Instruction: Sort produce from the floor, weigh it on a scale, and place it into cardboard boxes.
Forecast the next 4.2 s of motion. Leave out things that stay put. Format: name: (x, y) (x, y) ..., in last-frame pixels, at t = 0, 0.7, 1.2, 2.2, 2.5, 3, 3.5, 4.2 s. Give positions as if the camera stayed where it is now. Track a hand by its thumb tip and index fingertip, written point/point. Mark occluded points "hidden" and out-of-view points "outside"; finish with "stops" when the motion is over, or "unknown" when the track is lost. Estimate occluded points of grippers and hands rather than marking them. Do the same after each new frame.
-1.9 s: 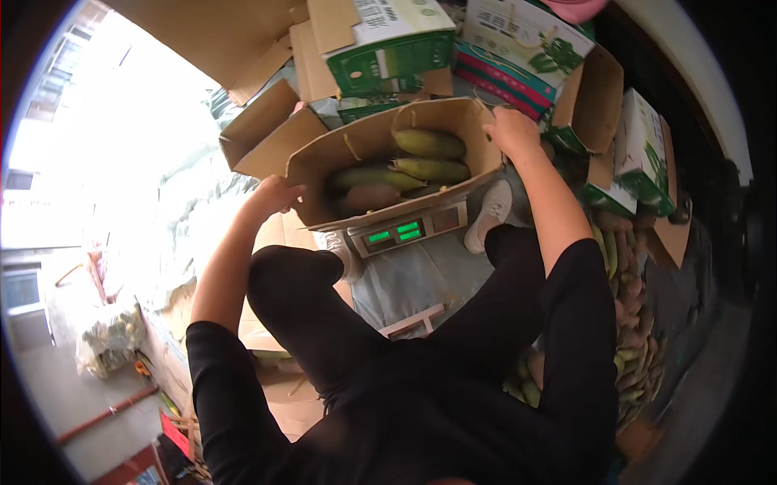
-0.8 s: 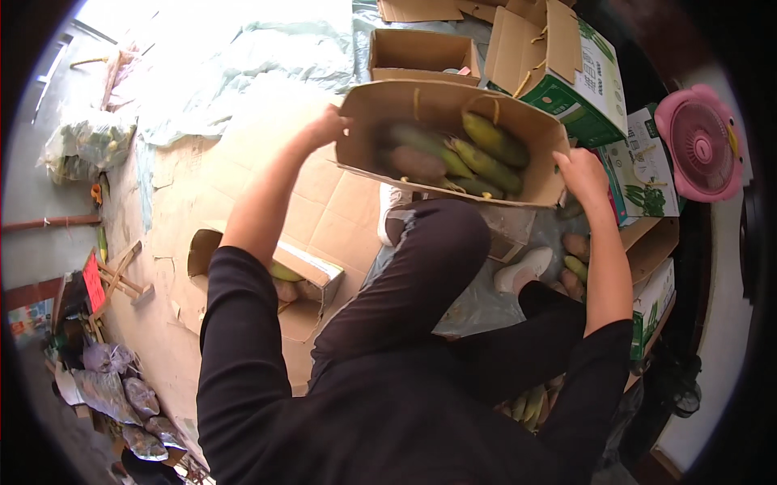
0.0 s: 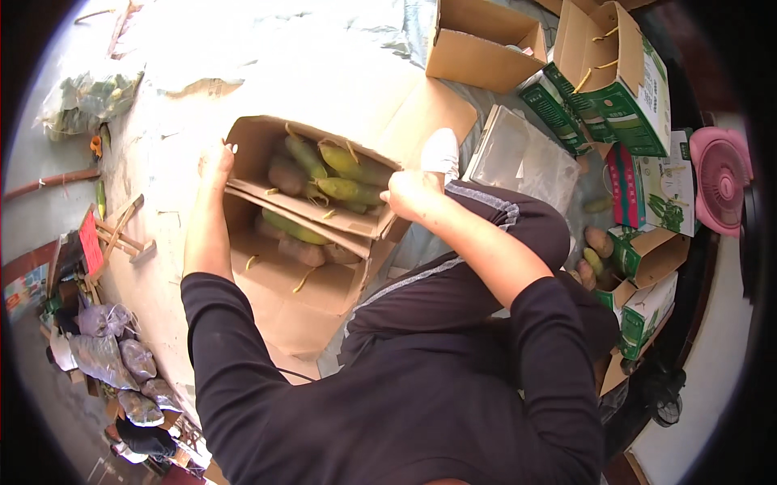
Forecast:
cardboard produce box with rope handles: (313, 173) (316, 166) (311, 190) (304, 228) stops
left hand: (230, 146)/(224, 142) (273, 186)/(278, 186) (263, 217)/(269, 216) (235, 214)/(244, 200) (370, 156)/(384, 144) (565, 203)/(574, 196) (570, 200)/(571, 194) (567, 190)/(566, 182)
right hand: (384, 197)/(401, 196) (359, 244)/(363, 229) (352, 260)/(350, 255) (322, 265)/(318, 254) (366, 256)/(371, 228) (614, 267)/(619, 251) (617, 292)/(617, 289) (617, 263)/(623, 261)

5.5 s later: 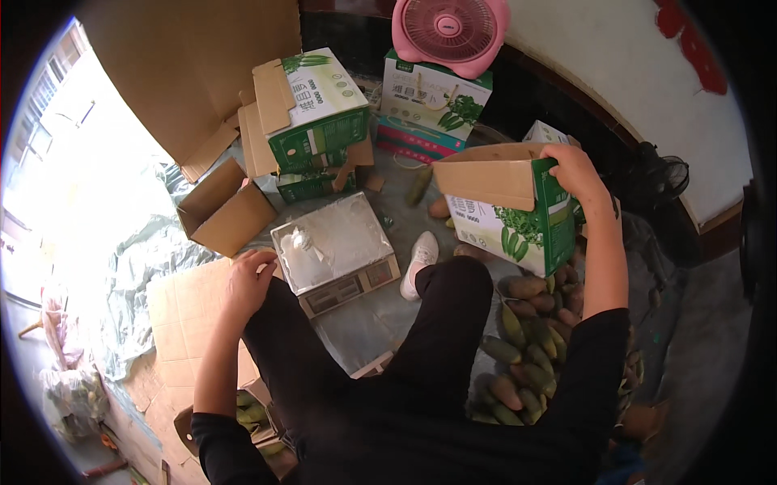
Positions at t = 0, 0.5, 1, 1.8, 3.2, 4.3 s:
green and white cardboard produce box: (507, 204) (398, 181) (338, 216) (345, 235) (338, 228) (330, 226)
dark green radish: hidden hidden hidden hidden (476, 441) (295, 249)
left hand: (273, 265)/(274, 258) (321, 267)/(317, 221) (322, 273)/(322, 264) (316, 277)/(317, 253) (308, 269)/(306, 257) (306, 270)/(311, 263)
right hand: (553, 171)/(548, 159) (499, 146)/(490, 146) (460, 181)/(453, 173) (479, 389)/(479, 387) (485, 422)/(494, 409) (325, 242)/(323, 236)

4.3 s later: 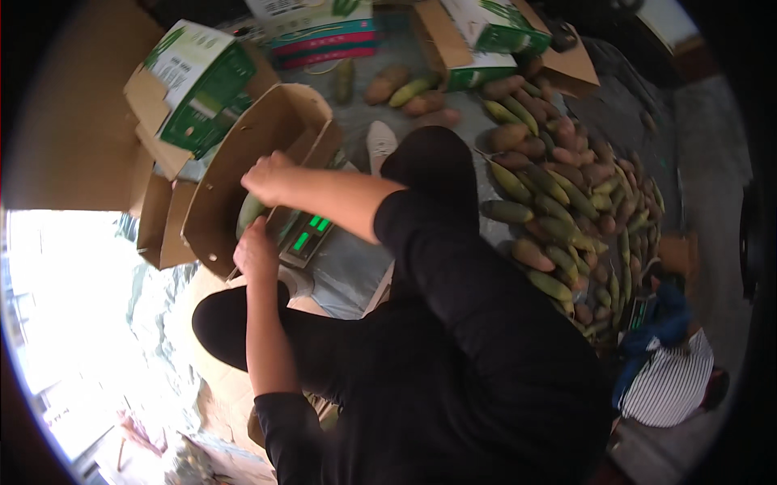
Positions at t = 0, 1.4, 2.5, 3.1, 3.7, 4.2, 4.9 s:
dark green radish: (250, 215) hidden (263, 190) stops
green radish: hidden (556, 260) (543, 253) (420, 99) hidden hidden (278, 196)
right hand: (263, 194)/(259, 189) (546, 274)/(551, 273) (548, 266)/(560, 254) (446, 118)/(439, 86) (389, 104)/(380, 89) (532, 238)/(536, 230) (518, 254)/(516, 241)

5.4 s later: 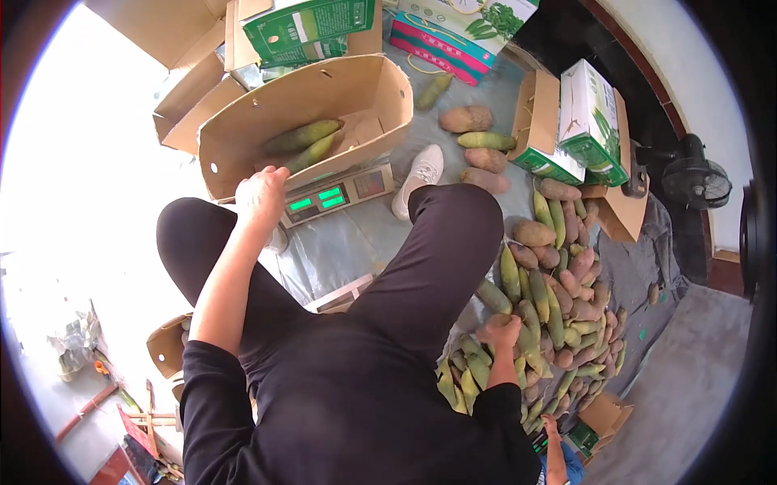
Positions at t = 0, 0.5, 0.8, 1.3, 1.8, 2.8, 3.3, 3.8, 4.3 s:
reddish-brown radish: (495, 330) (527, 168) (404, 73) (350, 144) stops
long green radish: hidden hidden hidden hidden hidden (517, 335) (510, 331) (544, 255) (432, 114)
left hand: (277, 186)/(281, 184) (283, 189)/(287, 186) (279, 190)/(285, 187) (279, 188)/(280, 186) (278, 183)/(277, 174) (265, 187)/(269, 174) (277, 189)/(281, 184) (285, 190)/(288, 187) (285, 193)/(289, 189)
right hand: (491, 330)/(510, 317) (539, 188)/(569, 157) (419, 87)/(437, 39) (347, 118)/(355, 98) (521, 243)/(524, 242) (523, 355)/(537, 348) (502, 351)/(519, 346) (534, 284)/(540, 275) (430, 115)/(436, 100)

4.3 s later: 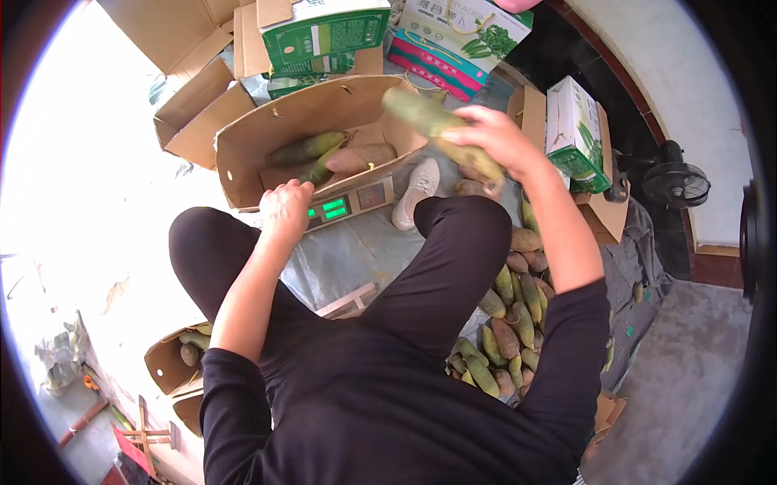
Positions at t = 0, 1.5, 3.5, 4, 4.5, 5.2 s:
long green radish: (439, 131) (348, 138) stops
thick green radish with yellow tip: (492, 303) (492, 303) (478, 294) (490, 251) (504, 176) (284, 168)
left hand: (299, 203)/(304, 199) (298, 154)/(292, 146) (297, 221)/(290, 181) (299, 224)/(290, 192) (310, 218)/(301, 188) (307, 210)/(305, 190)
right hand: (450, 135)/(450, 120) (451, 307)/(449, 305) (487, 303)/(490, 291) (471, 299)/(483, 283) (503, 189)/(517, 165) (298, 167)/(285, 151)

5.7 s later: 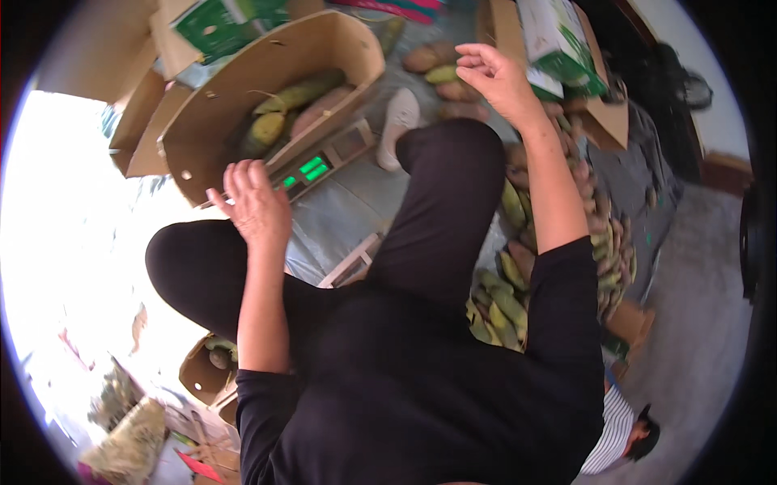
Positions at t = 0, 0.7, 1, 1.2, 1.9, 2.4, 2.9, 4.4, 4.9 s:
plump green radish: hidden (509, 304) (509, 304) (502, 298) (492, 284) (526, 201) (369, 16) hidden hidden
left hand: (276, 188)/(259, 164) (261, 183)/(242, 160) (256, 184)/(236, 163) (265, 184)/(247, 159) (269, 191)/(255, 165) (278, 190)/(262, 165) (282, 187)/(263, 165) (264, 182)/(251, 155) (266, 188)/(253, 159)
right hand: (459, 73)/(458, 51) (446, 294)/(448, 288) (485, 295)/(489, 284) (505, 308)/(511, 294) (498, 307)/(502, 290) (516, 201)/(533, 183) (374, 41)/outside (485, 259)/(490, 253) (480, 287)/(480, 266)

